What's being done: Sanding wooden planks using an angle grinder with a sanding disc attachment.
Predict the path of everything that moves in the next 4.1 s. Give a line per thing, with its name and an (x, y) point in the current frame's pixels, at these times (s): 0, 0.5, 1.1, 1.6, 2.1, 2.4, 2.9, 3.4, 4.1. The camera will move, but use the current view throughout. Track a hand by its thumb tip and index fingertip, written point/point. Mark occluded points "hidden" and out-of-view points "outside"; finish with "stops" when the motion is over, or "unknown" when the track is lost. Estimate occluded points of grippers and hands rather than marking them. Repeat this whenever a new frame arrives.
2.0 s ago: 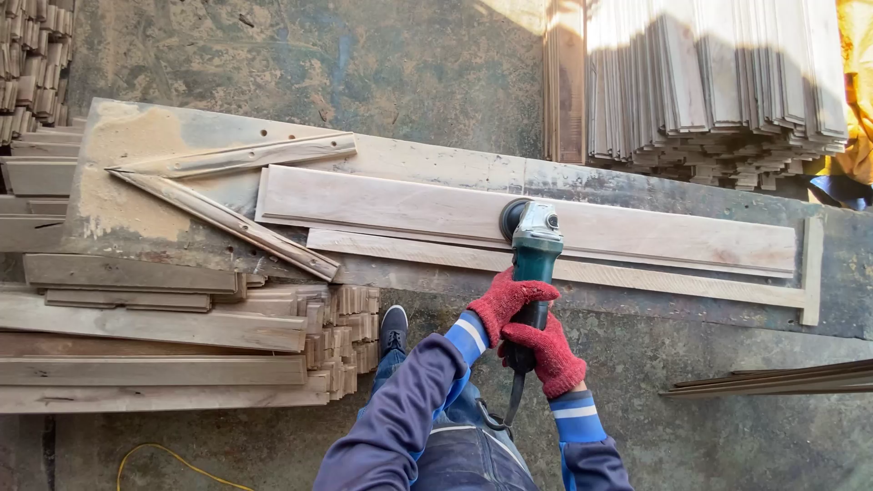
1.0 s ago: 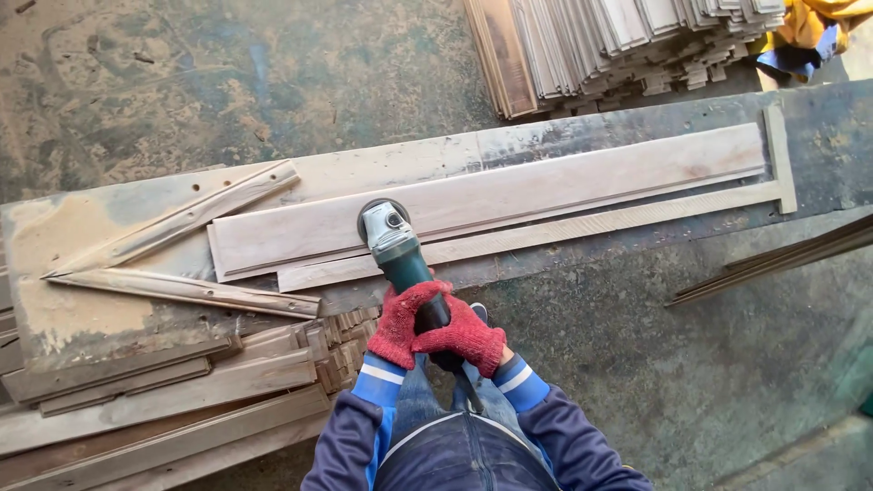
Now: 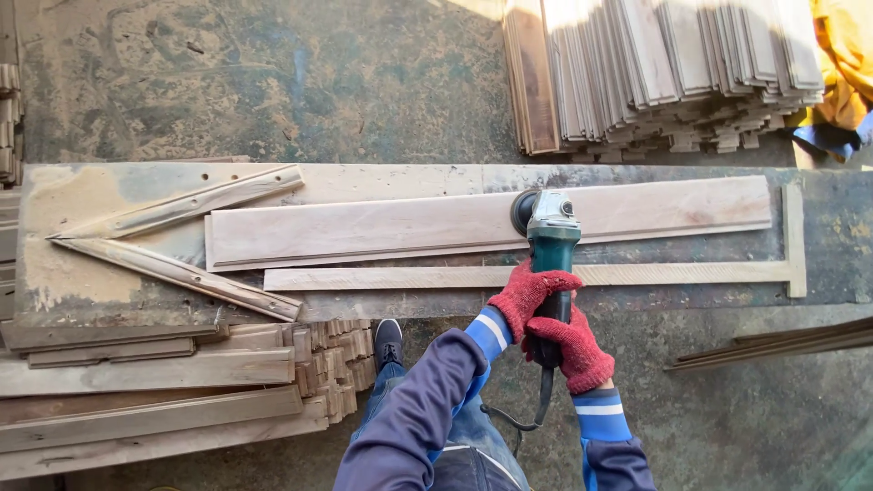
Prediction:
teal angle grinder: (551, 252) (427, 240) (563, 232) (543, 224) (427, 232) (345, 239) (274, 250) (394, 244) (277, 256)
left hand: (578, 285)/(563, 269) (456, 256)/(445, 246) (596, 262)/(578, 246) (577, 254)/(559, 240) (446, 256)/(447, 244) (377, 255)/(372, 247) (309, 255)/(307, 251) (410, 270)/(415, 254) (312, 262)/(310, 260)
right hand: (530, 323)/(540, 315) (421, 316)/(433, 300) (538, 300)/(549, 293) (522, 299)/(529, 288) (430, 307)/(432, 294) (336, 316)/(354, 300) (276, 321)/(294, 304) (395, 318)/(398, 304) (273, 331)/(293, 304)

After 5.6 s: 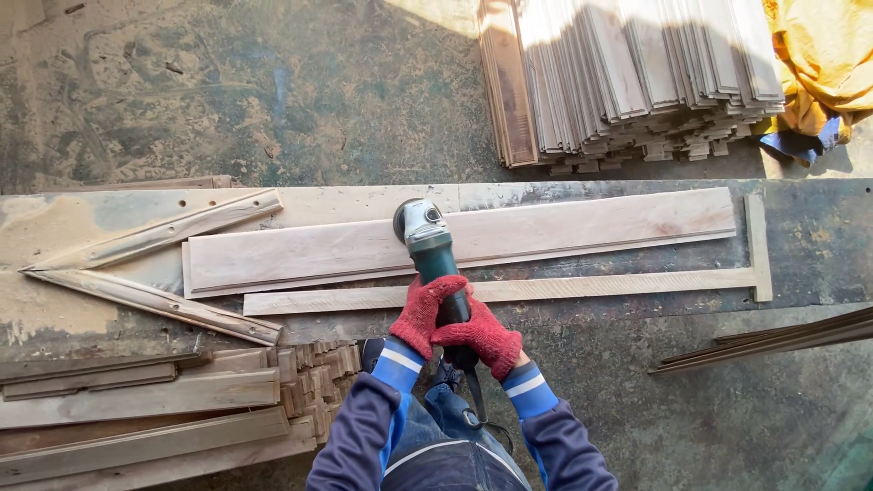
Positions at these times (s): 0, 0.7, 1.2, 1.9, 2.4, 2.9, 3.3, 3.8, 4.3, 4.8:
teal angle grinder: (434, 262) (490, 260) (535, 256) (442, 259) (557, 242) (473, 243) (571, 240) (438, 254) (271, 274) (343, 266)
left hand: (465, 277)/(452, 269) (515, 280)/(501, 269) (559, 283)/(544, 269) (473, 274)/(459, 264) (582, 269)/(564, 254) (505, 261)/(489, 251) (594, 268)/(584, 262) (460, 277)/(457, 261) (304, 278)/(301, 273) (377, 277)/(367, 271)
right hand: (428, 339)/(440, 314) (475, 334)/(484, 319) (511, 325)/(520, 315) (438, 335)/(449, 312) (533, 313)/(541, 301) (467, 318)/(478, 302) (563, 311)/(553, 304) (445, 326)/(441, 314) (269, 352)/(286, 332) (339, 343)/(357, 316)

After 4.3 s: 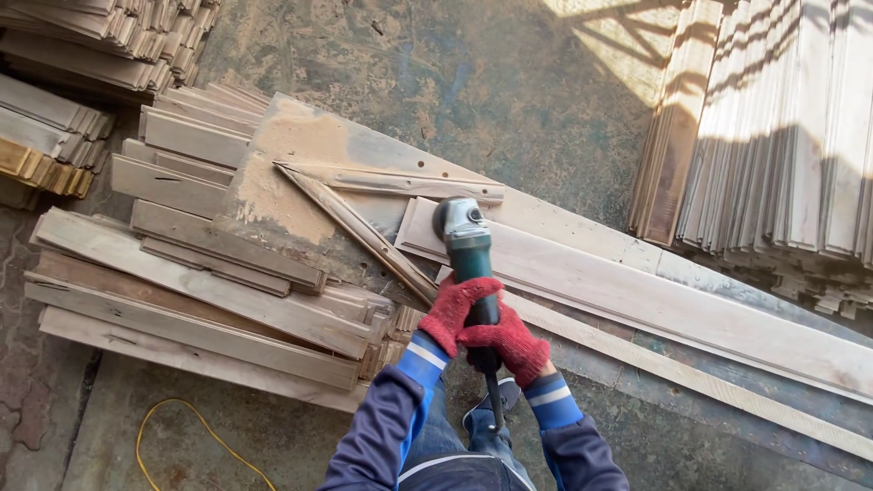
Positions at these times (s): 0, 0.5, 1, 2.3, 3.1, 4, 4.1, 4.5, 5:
teal angle grinder: (471, 262) (537, 286) (729, 363) (440, 256) (700, 351) (591, 328) (560, 317) (691, 366) outside
pale grooved wooden plank: (641, 296) (641, 296) (641, 296) (641, 296) (641, 296) (646, 259) (655, 257) (572, 212) (557, 140)
left hand: (494, 279)/(481, 270) (559, 310)/(541, 296) (751, 403)/(725, 378) (470, 269)/(455, 260) (717, 388)/(701, 366) (618, 366)/(605, 345) (585, 355)/(575, 339) (597, 257)/(599, 199) (505, 254)/(507, 229)
right hand: (457, 336)/(468, 322) (524, 359)/(534, 338) (688, 419)/(690, 412) (428, 334)/(441, 311) (662, 412)/(668, 402) (572, 405)/(566, 389) (546, 400)/(543, 381) (632, 445)/(626, 389) outside

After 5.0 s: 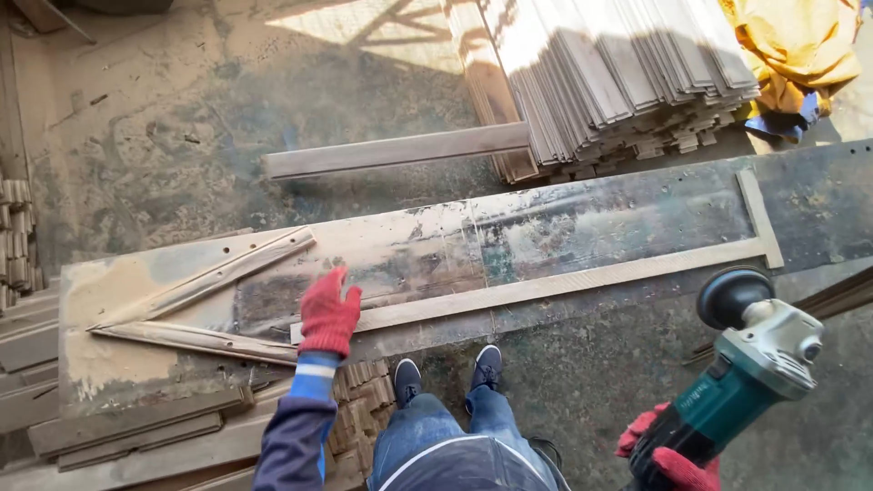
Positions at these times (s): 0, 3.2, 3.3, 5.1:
teal angle grinder: (727, 389) hidden outside hidden

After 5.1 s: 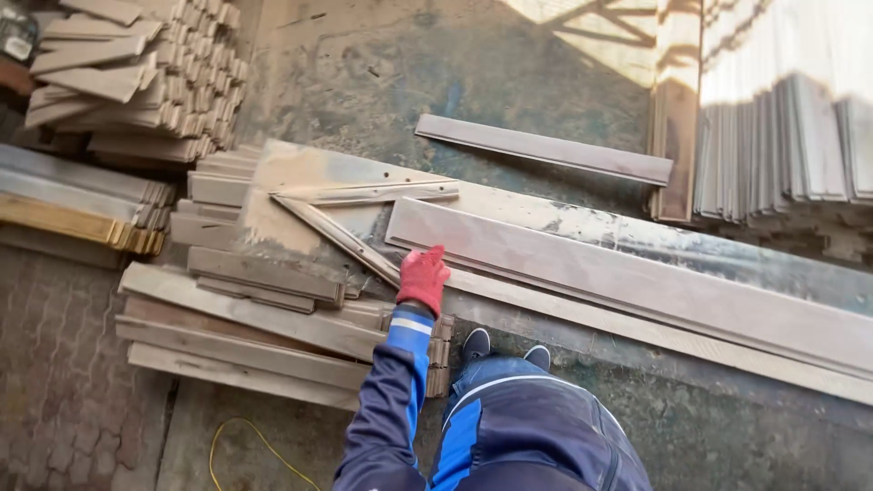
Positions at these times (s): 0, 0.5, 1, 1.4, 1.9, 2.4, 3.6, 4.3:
teal angle grinder: hidden hidden (872, 429) (637, 314) (541, 282) (519, 278) (564, 282) (539, 271)
pale grooved wooden plank: (641, 289) (642, 277) (625, 275) (616, 271) stops
left hand: (442, 248)/(417, 244) (407, 203)/(386, 196) (411, 225)/(377, 214) (633, 356)/(636, 325) (555, 305)/(558, 294) (530, 296)/(533, 287) (590, 302)/(577, 289) (569, 291)/(556, 279)

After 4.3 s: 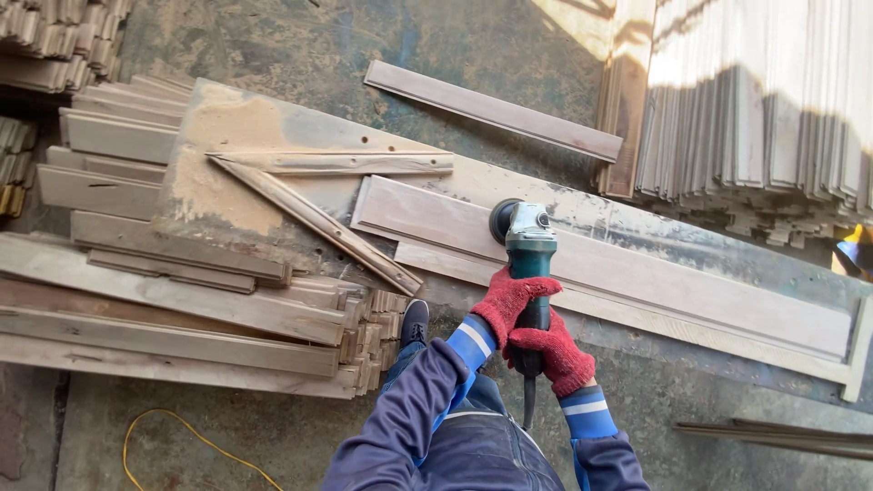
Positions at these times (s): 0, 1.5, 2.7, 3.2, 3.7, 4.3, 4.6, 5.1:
teal angle grinder: (529, 265) (426, 233) (450, 251) (638, 303) (625, 291) (438, 237) (397, 223) (460, 241)
left hand: (557, 287)/(536, 271) (451, 246)/(440, 241) (479, 270)/(465, 258) (651, 340)/(631, 312) (640, 329)/(617, 300) (465, 261)/(449, 243) (427, 244)/(410, 231) (484, 272)/(470, 252)
right hand: (505, 341)/(515, 323) (412, 310)/(426, 288) (434, 331)/(447, 304) (598, 358)/(608, 343) (591, 353)/(602, 339) (415, 306)/(430, 290) (383, 293)/(396, 277) (423, 315)/(437, 296)

